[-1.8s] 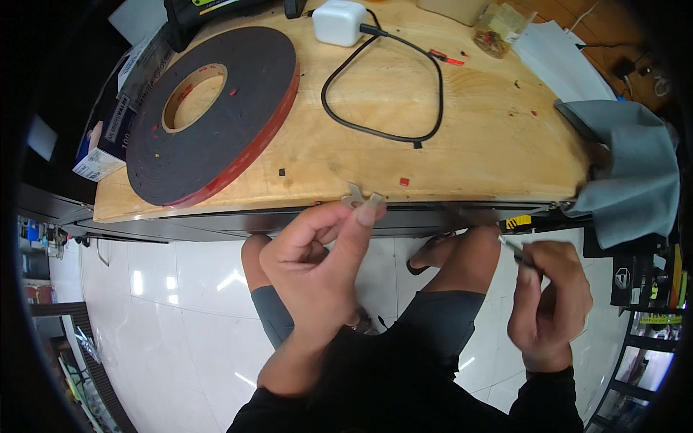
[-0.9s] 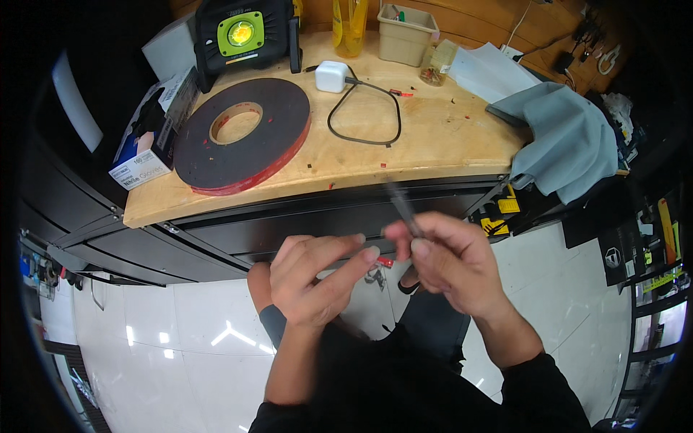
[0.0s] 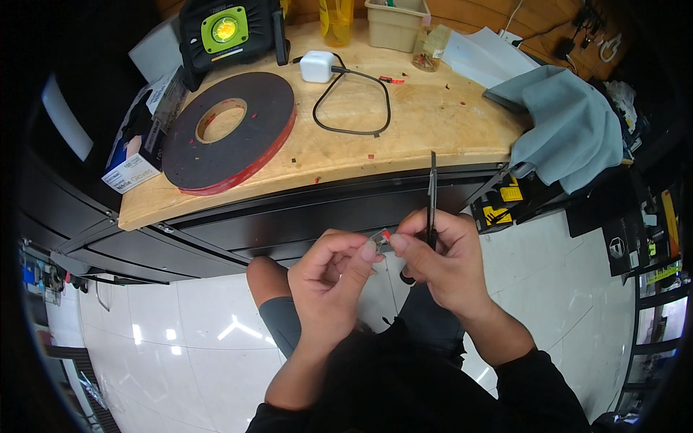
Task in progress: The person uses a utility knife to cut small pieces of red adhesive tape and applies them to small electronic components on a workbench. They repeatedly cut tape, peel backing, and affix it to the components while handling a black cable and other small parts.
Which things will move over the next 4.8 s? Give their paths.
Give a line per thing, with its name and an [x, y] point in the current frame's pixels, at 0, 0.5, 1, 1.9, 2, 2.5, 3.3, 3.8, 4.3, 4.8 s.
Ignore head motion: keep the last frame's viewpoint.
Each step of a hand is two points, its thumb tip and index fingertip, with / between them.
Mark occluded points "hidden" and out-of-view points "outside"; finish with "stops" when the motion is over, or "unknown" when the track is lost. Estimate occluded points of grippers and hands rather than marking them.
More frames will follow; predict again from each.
utility knife: [432, 206] [413, 208] [410, 203] [406, 196] [400, 168] [358, 93] [298, 178] stops
small metal component: [380, 240] [370, 234] [365, 229] [371, 221] [363, 204] [340, 143] stops
left hand: [370, 253]/[371, 241] [365, 246]/[368, 234] [369, 253]/[363, 226] [354, 228]/[358, 219] [349, 217]/[352, 212] [253, 194]/[219, 128] [237, 209]/[228, 140] stops
right hand: [394, 244]/[392, 239] [381, 244]/[379, 242] [379, 238]/[375, 235] [385, 225]/[379, 214] [373, 205]/[375, 203] [354, 122]/[371, 117] [353, 177]/[303, 171] [350, 175]/[302, 167] [351, 175]/[306, 168] [351, 183]/[303, 172]

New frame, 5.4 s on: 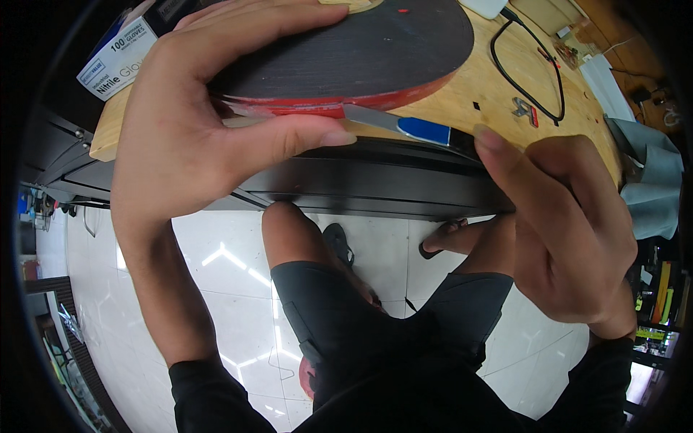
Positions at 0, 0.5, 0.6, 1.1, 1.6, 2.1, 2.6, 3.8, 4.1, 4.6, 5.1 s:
utility knife: [444, 135] [463, 129] [465, 130] [479, 131] [473, 71] hidden [394, 19] [581, 213] [599, 226] [625, 182] [632, 212]
small metal component: [525, 110] [525, 110] [525, 110] [525, 110] [525, 110] [525, 110] [525, 110] [525, 110] [525, 110] [559, 149] [590, 196]
small red tape strip: hidden hidden hidden hidden hidden hidden hidden [536, 213] [560, 210] [588, 181] [597, 205]
left hand: [309, 151]/[335, 26] [299, 149]/[323, 32] [299, 150]/[324, 32] [296, 153]/[322, 32] [332, 132]/[329, 16] [358, 123]/[343, 6] [345, 114]/[348, 87] [521, 228]/[521, 207] [522, 158]/[518, 98] [552, 108]/[518, 102] [593, 176]/[572, 137]
right hand: [535, 182]/[499, 136] [537, 175]/[504, 132] [538, 172]/[505, 131] [545, 180]/[518, 137] [576, 100]/[526, 45] unknown

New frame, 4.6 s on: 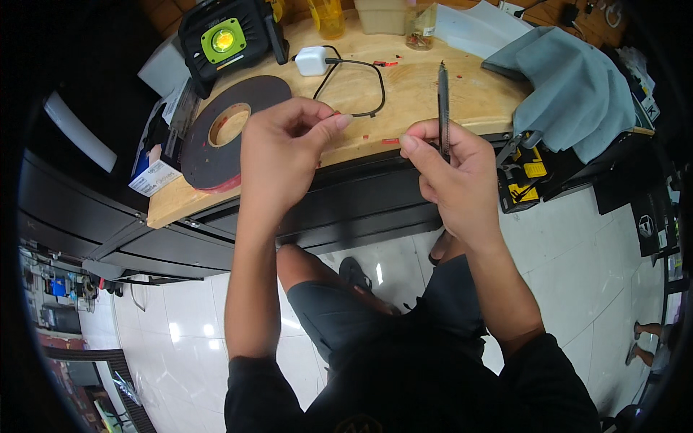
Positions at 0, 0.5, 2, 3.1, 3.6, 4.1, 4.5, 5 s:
utility knife: [444, 114] [443, 133] [424, 138] [423, 141] [424, 145] stops
small metal component: [347, 140] [360, 155] [342, 174] [340, 177] stops
small red tape strip: [391, 141] [376, 155] [359, 178] stops
left hand: [341, 118]/[333, 125] [344, 145]/[341, 130] [353, 196]/[328, 149] [352, 197]/[327, 153] [346, 189]/[323, 155] [342, 191]/[322, 156] [342, 191]/[324, 160] [345, 186]/[329, 162]
right hand: [407, 140]/[403, 145] [396, 156]/[389, 154] [381, 174]/[377, 172] [380, 175]/[376, 175] [376, 181]/[377, 176] stops

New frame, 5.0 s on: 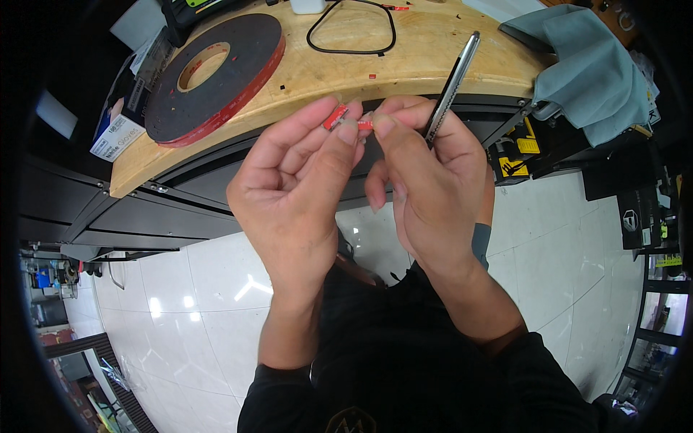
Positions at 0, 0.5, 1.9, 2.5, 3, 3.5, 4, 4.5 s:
utility knife: [452, 90] [454, 96] [422, 160] [408, 95] [396, 93] [395, 103] [387, 111] [386, 124]
small metal component: [339, 120] [342, 121] [363, 172] [354, 126] [343, 109] [345, 104] [339, 108] [346, 109]
small red tape strip: [365, 126] [367, 127] hidden [370, 119] [344, 98] [336, 97] [329, 96] [335, 96]
left hand: [348, 129]/[326, 101] [350, 134]/[330, 103] [345, 147]/[357, 174] [348, 129]/[356, 126] [333, 117]/[336, 106] [343, 115]/[345, 108] [333, 118]/[346, 116] [335, 120]/[350, 117]
right hand: [383, 124]/[387, 120] [388, 122]/[391, 118] [380, 166]/[378, 146] [368, 129]/[367, 126] [411, 131]/[397, 95] [429, 119]/[425, 98] [412, 131]/[410, 111] [406, 141]/[404, 122]

